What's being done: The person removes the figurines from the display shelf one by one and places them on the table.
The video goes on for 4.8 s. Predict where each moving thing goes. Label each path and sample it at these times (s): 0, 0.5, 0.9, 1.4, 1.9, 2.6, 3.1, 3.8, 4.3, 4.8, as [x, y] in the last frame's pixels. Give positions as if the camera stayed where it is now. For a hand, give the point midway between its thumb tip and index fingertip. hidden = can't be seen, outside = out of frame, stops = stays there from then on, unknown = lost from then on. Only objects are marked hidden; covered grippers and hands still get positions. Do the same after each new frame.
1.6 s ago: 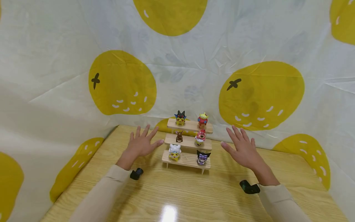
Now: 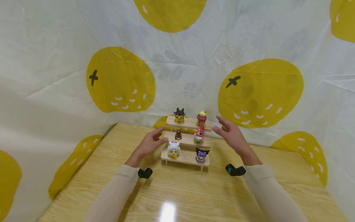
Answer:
yellow and red figurine: [202, 118] [202, 118] [202, 118] [202, 118] [202, 118] [202, 118] [204, 119] [208, 118] [212, 119] [216, 120]
right hand: [219, 121] [215, 119] [212, 117] [207, 114] [205, 114] [205, 114] [207, 114] [213, 114] [216, 115] [221, 115]

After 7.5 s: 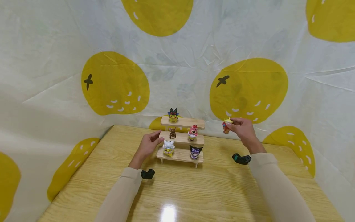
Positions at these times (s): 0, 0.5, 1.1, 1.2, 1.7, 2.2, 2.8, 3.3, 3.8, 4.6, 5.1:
yellow and red figurine: [227, 126] [229, 127] [232, 128] [232, 128] [233, 129] [234, 131] [235, 132] [236, 134] [237, 135] [237, 138] [238, 139]
right hand: [231, 121] [234, 122] [236, 123] [236, 124] [238, 125] [239, 127] [240, 128] [242, 129] [242, 131] [242, 134] [243, 135]

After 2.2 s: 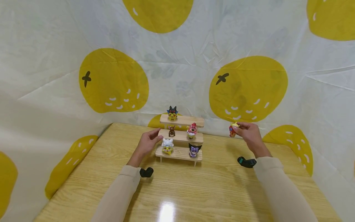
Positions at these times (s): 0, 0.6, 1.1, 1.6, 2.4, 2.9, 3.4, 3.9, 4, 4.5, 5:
yellow and red figurine: [234, 129] [235, 131] [235, 133] [236, 134] [236, 137] [237, 138] [237, 139] [236, 140] stops
right hand: [239, 125] [240, 127] [241, 128] [241, 129] [241, 132] [242, 134] [242, 135] [242, 137] stops

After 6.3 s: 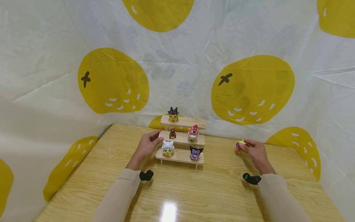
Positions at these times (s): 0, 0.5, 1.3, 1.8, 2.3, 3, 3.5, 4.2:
right hand: [245, 143] [245, 143] [245, 143] [245, 144] [245, 145] [245, 145] [249, 137] [237, 128]

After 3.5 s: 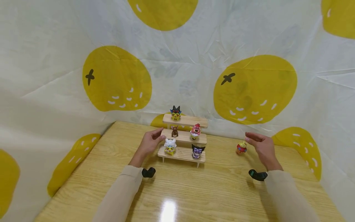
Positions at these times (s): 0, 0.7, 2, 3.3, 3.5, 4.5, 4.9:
right hand: [250, 136] [239, 128] [222, 123] [209, 118] [207, 116] [196, 112] [192, 111]

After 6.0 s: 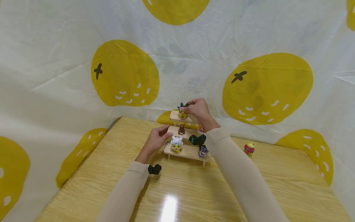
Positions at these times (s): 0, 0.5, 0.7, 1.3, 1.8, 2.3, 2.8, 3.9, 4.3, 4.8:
Pikachu figurine with black and blue hat: [183, 111] [183, 111] [184, 111] [186, 111] [189, 110] [195, 109] [200, 110] [206, 113] [208, 114] [211, 115]
right hand: [187, 106] [186, 108] [187, 107] [190, 107] [193, 107] [202, 109] [207, 109] [212, 113] [214, 114] [215, 115]

